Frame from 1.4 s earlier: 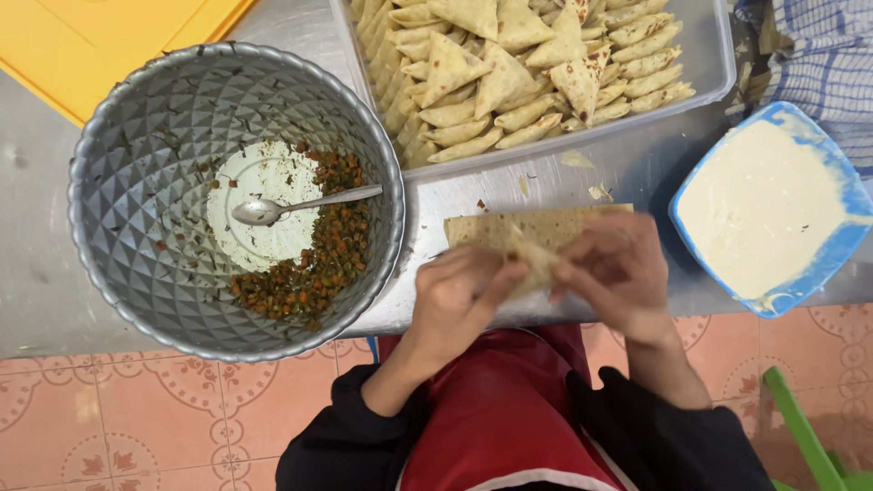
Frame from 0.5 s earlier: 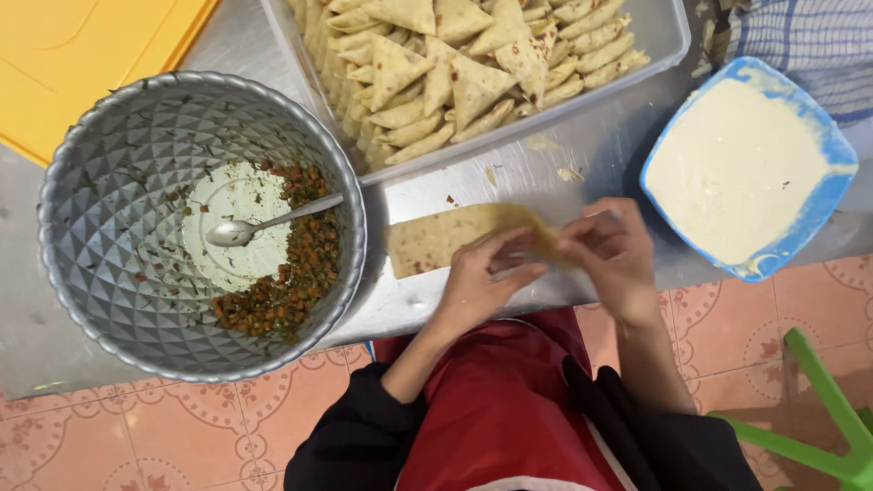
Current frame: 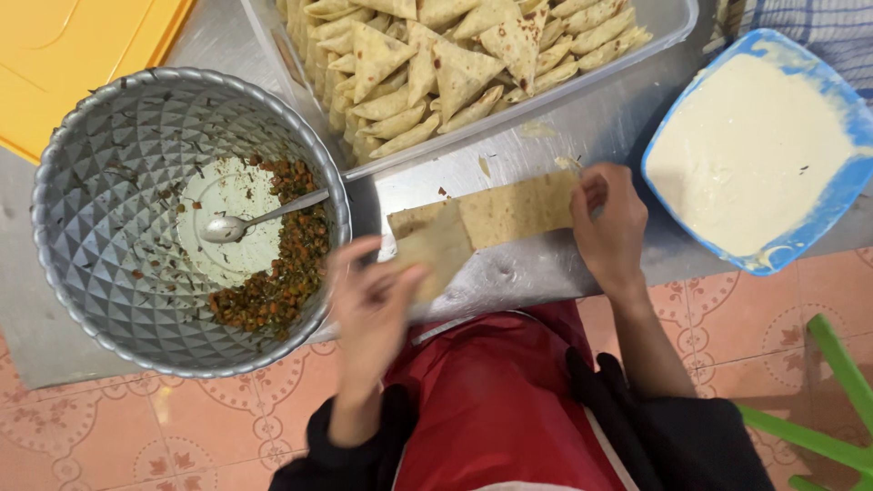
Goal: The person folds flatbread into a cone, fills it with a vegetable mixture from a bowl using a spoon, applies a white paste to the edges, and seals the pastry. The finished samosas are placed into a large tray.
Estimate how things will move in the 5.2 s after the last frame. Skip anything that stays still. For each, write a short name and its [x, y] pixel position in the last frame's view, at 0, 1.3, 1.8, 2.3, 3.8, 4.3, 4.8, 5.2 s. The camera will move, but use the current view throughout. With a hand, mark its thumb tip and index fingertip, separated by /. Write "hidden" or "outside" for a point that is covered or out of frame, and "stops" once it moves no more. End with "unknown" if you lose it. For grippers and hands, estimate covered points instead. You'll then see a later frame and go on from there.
flatbread samosa wrapper: [436, 252] [423, 271] [381, 243] [372, 251] [65, 327] [123, 394] [135, 376] [138, 378]
metal spoon: [263, 217] [263, 217] [263, 217] [263, 217] [263, 217] [239, 224] [254, 240] [297, 240]
left hand: [419, 270]/[403, 253] [418, 296]/[399, 264] [336, 253]/[314, 215] [326, 242]/[324, 201] [280, 344]/[245, 307] [196, 374]/[148, 361] [194, 356]/[161, 350] [198, 356]/[167, 351]
right hand: [578, 186]/[590, 175] [452, 265]/[464, 221] [413, 261]/[419, 191] [446, 269]/[448, 207] [445, 226]/[449, 178] [248, 227]/[184, 214] [256, 253]/[200, 239] [311, 240]/[272, 250]

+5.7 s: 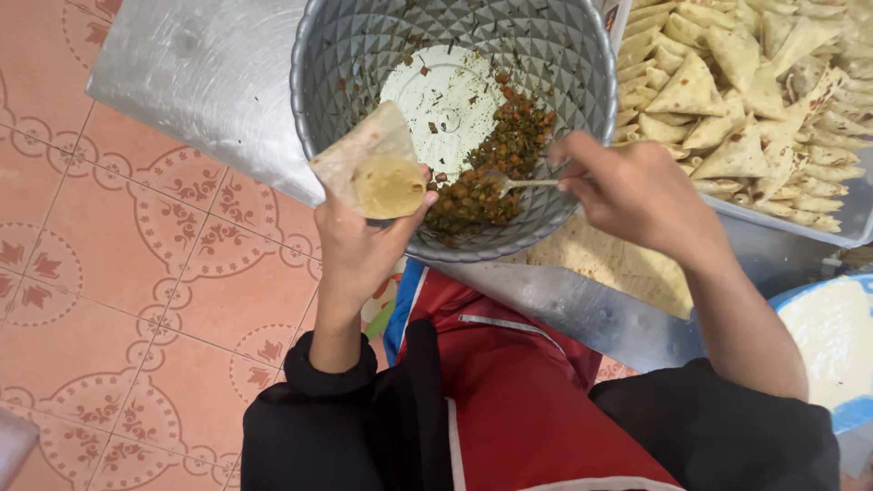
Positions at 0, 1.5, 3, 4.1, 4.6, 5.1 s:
flatbread samosa wrapper: [374, 168] [548, 192] [555, 189] [688, 302] [586, 335] [580, 277]
metal spoon: [539, 183] [586, 90] stops
left hand: [430, 193]/[392, 149] [532, 268]/[520, 193] [563, 249]/[576, 220] [669, 352]/[667, 309] [550, 332]/[594, 307] [563, 305]/[593, 261]
right hand: [569, 179]/[562, 160] [554, 218]/[554, 181] [605, 200]/[637, 144] [664, 328]/[737, 289] [626, 359]/[648, 328] [743, 377]/[741, 362]

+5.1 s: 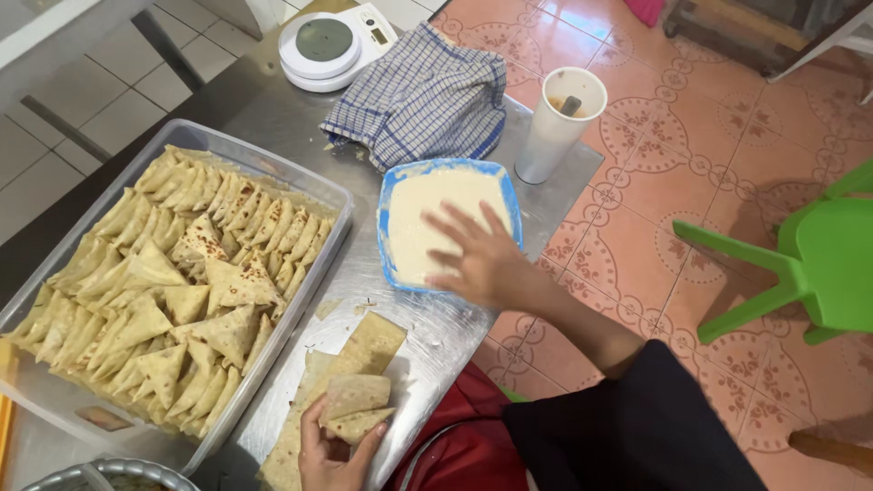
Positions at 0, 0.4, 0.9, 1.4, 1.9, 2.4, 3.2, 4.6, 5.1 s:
flatbread samosa wrapper: [355, 408] [340, 411] [367, 422] [289, 428] [327, 434] [384, 420] [201, 280] [204, 288] [204, 288]
flatbread samosa wrapper: [334, 382] [334, 382] [334, 382] [334, 382] [334, 382] [334, 382] [339, 392] [353, 392] [349, 373]
left hand: [379, 426]/[342, 393] [368, 421]/[329, 387] [397, 431]/[368, 387] [327, 426]/[287, 391] [358, 446]/[323, 408] [376, 439]/[354, 410] [295, 448]/[273, 441] [343, 404]/[313, 377] [316, 433]/[307, 409]
right hand: [433, 292]/[436, 268] [461, 277]/[482, 279] [340, 404]/[347, 411] [383, 471]/[347, 446] [378, 404]/[349, 358] [389, 390]/[365, 341] [219, 264]/[196, 239] [329, 382]/[306, 352] [323, 374]/[310, 333]

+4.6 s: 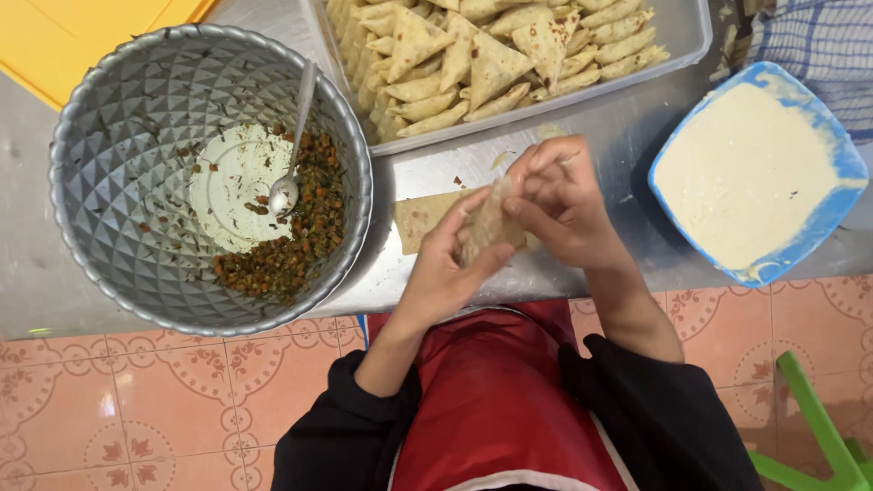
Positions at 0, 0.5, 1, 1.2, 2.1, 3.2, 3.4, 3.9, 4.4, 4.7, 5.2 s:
flatbread samosa wrapper: [488, 229] [498, 223] [500, 258] [489, 247] [359, 336] [26, 360] [34, 358] [37, 358] [125, 295] [134, 292] [87, 311]
metal spoon: [296, 140] [296, 140] [296, 140] [296, 140] [296, 140] [318, 202] [313, 226] [320, 214] [266, 217] [274, 230] [267, 180]
left hand: [509, 241]/[501, 190] [475, 240]/[482, 212] [471, 247]/[474, 228] [461, 254]/[465, 222] [434, 362]/[442, 302] [250, 282]/[230, 269] [249, 279]/[229, 265] [244, 285]/[210, 264] [312, 266]/[252, 228] [305, 252]/[254, 223] [276, 255]/[237, 239]
right hand: [511, 210]/[535, 168] [522, 201]/[563, 157] [527, 252]/[547, 223] [512, 257]/[553, 185] [349, 217]/[313, 190] [352, 180]/[327, 183] [353, 196]/[325, 205] [343, 193]/[327, 192] [334, 218]/[315, 236] [336, 231]/[317, 245] [295, 174]/[276, 158]

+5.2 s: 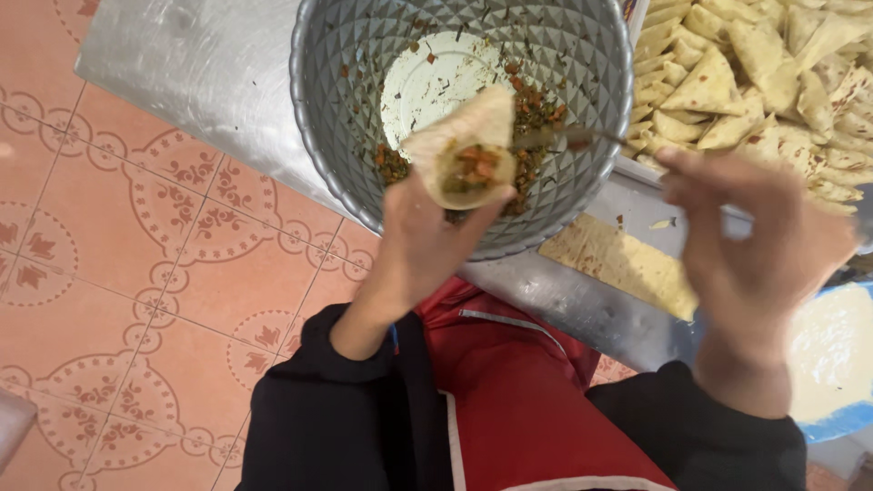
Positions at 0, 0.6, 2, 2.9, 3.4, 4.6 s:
flatbread samosa wrapper: [467, 153] [408, 140] [575, 222] [665, 272] [679, 264] [679, 258]
metal spoon: [600, 135] [545, 205] [563, 156] stops
left hand: [505, 192]/[482, 153] [457, 173]/[420, 137] [542, 232]/[547, 186] [662, 267]/[702, 250] [683, 261]/[706, 255] [652, 310]/[675, 293]
right hand: [650, 153]/[673, 135] [596, 196]/[567, 184] [608, 255]/[588, 219] [642, 292]/[653, 266] [653, 279]/[661, 261] [706, 283]/[738, 246]

